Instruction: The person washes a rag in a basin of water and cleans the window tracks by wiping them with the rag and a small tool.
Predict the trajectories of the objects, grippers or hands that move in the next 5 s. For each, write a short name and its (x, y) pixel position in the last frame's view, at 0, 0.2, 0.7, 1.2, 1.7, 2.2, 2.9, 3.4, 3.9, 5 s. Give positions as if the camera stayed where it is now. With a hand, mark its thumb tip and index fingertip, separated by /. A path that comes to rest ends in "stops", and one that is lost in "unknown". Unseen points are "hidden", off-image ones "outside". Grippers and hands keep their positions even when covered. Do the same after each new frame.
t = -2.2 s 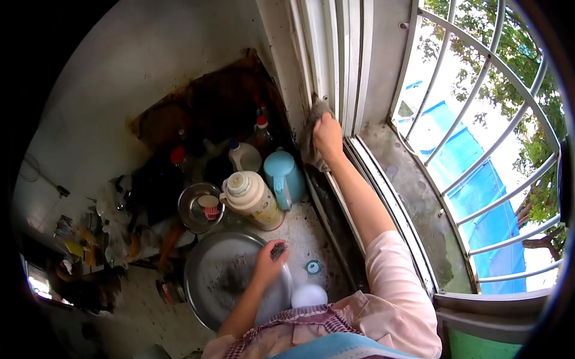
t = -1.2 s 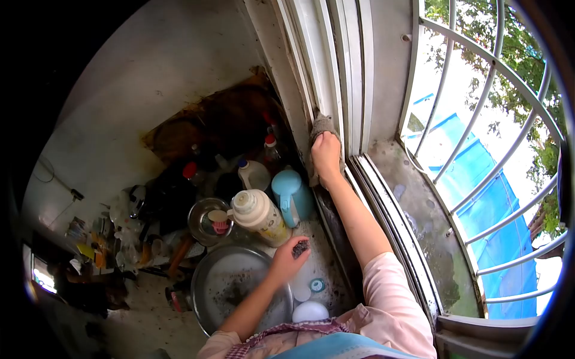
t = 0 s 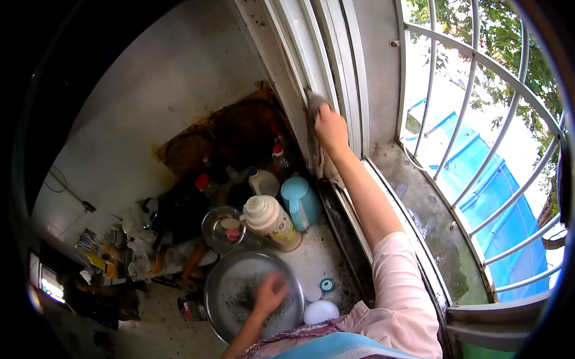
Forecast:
grey-brown rag: (314, 121) (282, 46) (329, 176) (348, 194) (343, 193) (354, 187) (348, 183) (356, 184) stops
steel wool scrubber: (279, 285) (280, 281) (292, 284) (300, 282) (323, 232) (324, 195) hidden hidden hidden hidden
left hand: (287, 286)/(283, 278) (289, 283)/(284, 271) (300, 288)/(297, 279) (308, 285)/(306, 276) (330, 229)/(331, 224) (329, 188)/(333, 190) (331, 163)/(334, 166) (330, 168)/(331, 172) (331, 169)/(332, 174) (330, 165)/(330, 170)
right hand: (320, 113)/(322, 113) (289, 18)/(289, 20) (342, 170)/(344, 171) (356, 182)/(355, 183) (327, 181)/(327, 183) (329, 176)/(329, 180) (332, 171)/(327, 170) (329, 173)/(322, 172) (331, 174)/(324, 175) (328, 171)/(323, 170)

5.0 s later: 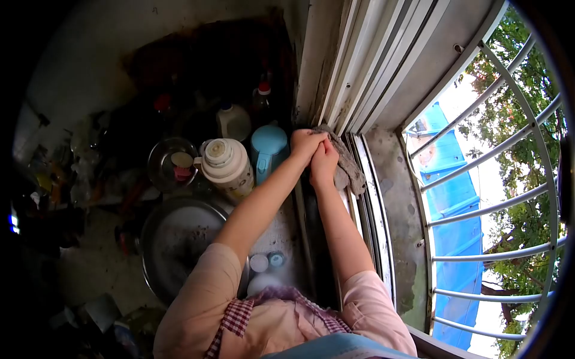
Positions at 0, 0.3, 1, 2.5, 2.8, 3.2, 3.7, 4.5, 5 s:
grey-brown rag: (347, 163) (346, 166) (344, 164) (330, 166) (325, 163) (332, 165) (333, 176) (327, 166) (343, 148)
steel wool scrubber: hidden hidden hidden (310, 145) (306, 169) (309, 172) (294, 205) (316, 178) (331, 161)
left hand: (325, 130)/(323, 135) (322, 135)/(319, 140) (322, 137)/(321, 142) (310, 150)/(306, 138) (305, 175)/(306, 160) (313, 178)/(312, 157) (300, 209)/(303, 191) (314, 151)/(319, 156) (342, 161)/(345, 153)
right hand: (321, 137)/(314, 133) (319, 142)/(312, 138) (317, 141)/(316, 136) (323, 147)/(323, 150) (330, 152)/(330, 156) (329, 152)/(330, 154) (332, 177)/(334, 176) (317, 154)/(319, 161) (355, 141)/(360, 139)

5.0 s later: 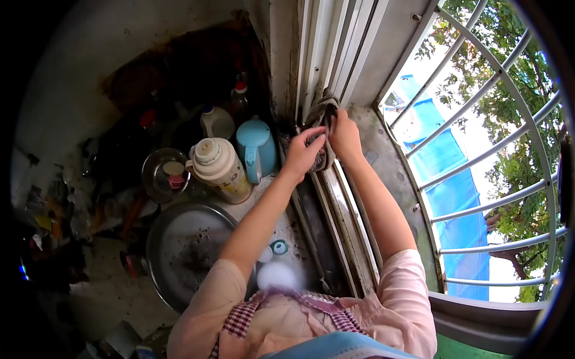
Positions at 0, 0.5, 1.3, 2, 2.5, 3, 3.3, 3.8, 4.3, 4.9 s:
grey-brown rag: (322, 126) (314, 138) (318, 119) (313, 119) (161, 215) (194, 276) (192, 278) (185, 277) (194, 283) (195, 278)
steel wool scrubber: (312, 139) (290, 204) (245, 228) (238, 237) hidden hidden hidden hidden hidden hidden
left hand: (322, 137)/(324, 130) (299, 202)/(300, 191) (255, 226)/(255, 215) (248, 236)/(247, 225) (198, 243)/(167, 209) (173, 262)/(167, 253) (200, 268)/(202, 260) (171, 258)/(169, 252) (187, 271)/(183, 264) (181, 271)/(178, 262)
right hand: (331, 117)/(336, 115) (320, 130)/(322, 129) (333, 91)/(337, 95) (335, 97)/(337, 99) (158, 256)/(172, 253) (230, 273)/(232, 269) (223, 280)/(214, 263) (269, 278)/(269, 266) (297, 268)/(301, 263) (210, 287)/(206, 262)

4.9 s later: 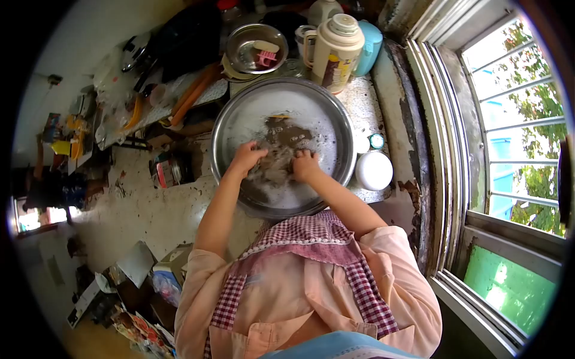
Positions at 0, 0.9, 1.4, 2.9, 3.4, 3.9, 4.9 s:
grey-brown rag: (274, 166) (265, 139) (283, 156) (271, 163) (271, 160) (330, 153) (466, 218)
steel wool scrubber: hidden hidden (267, 189) (254, 177) (277, 170) (297, 164) (459, 154)
left hand: (265, 153)/(258, 144) (266, 163)/(266, 169) (269, 158)/(282, 159) (269, 176)/(269, 153) (263, 189)/(284, 179) (312, 124)/(322, 130) (468, 165)/(458, 153)
right hand: (287, 179)/(287, 150) (272, 151)/(276, 132) (283, 151)/(285, 139) (269, 134)/(262, 137) (247, 158)/(250, 153) (349, 181)/(358, 163) (453, 202)/(464, 192)

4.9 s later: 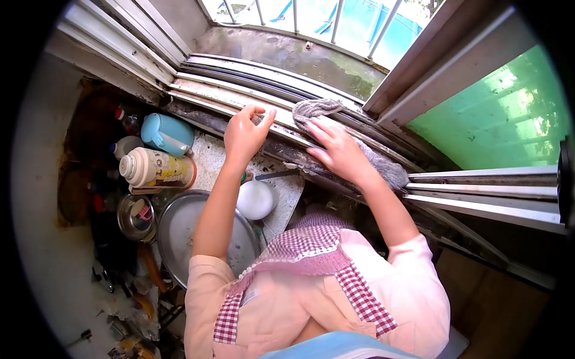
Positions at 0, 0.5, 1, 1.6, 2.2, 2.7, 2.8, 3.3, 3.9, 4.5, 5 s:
grey-brown rag: (346, 136) (362, 142) (299, 114) (292, 127) (264, 116) (273, 116) (279, 117) (329, 141) (217, 95) (278, 119) (208, 94)
steel wool scrubber: (257, 118) (224, 150) (273, 169) (253, 148) hidden hidden hidden hidden hidden hidden hidden
left hand: (274, 112)/(261, 115) (239, 141)/(239, 139) (283, 164)/(282, 160) (264, 144)/(254, 128) (247, 123)/(246, 115) (258, 134)/(264, 120) (270, 139)/(275, 126) (304, 158)/(312, 143) (190, 102)/(189, 97) (248, 130)/(253, 120) (174, 98)/(175, 96)
right hand: (312, 149)/(311, 125) (363, 152)/(360, 141) (279, 111)/(275, 107) (294, 149)/(286, 134) (311, 141)/(306, 128) (283, 139)/(296, 135) (300, 144)/(310, 141) (341, 166)/(345, 156) (205, 123)/(203, 101) (295, 155)/(291, 129) (190, 118)/(188, 94)

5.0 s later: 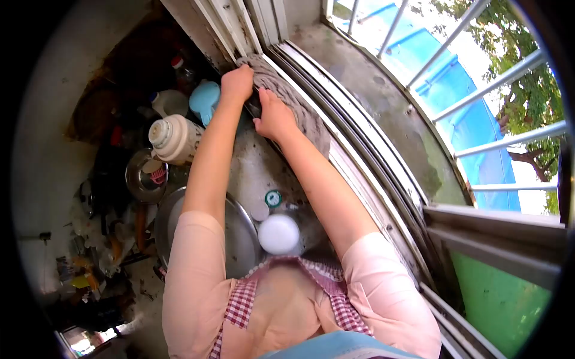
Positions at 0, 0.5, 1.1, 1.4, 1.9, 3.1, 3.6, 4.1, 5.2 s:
grey-brown rag: (287, 101) (377, 220) (341, 184) (298, 128) (283, 115) (282, 114) (280, 109) (273, 105) (267, 98)
steel wool scrubber: hidden hidden (248, 244) (232, 239) (234, 241) hidden hidden hidden hidden
left hand: (247, 81)/(248, 79) (355, 226)/(361, 222) (254, 239)/(260, 226) (237, 234)/(239, 221) (238, 236)/(239, 224) (230, 239)/(231, 228) (233, 244)/(233, 233) stops
right hand: (256, 119)/(266, 90) (391, 262)/(394, 258) (339, 158)/(343, 154) (263, 58)/(268, 45) (240, 74)/(255, 65) (249, 66)/(253, 61) (248, 65)/(253, 64) (254, 66)/(254, 57) (255, 71)/(252, 52)

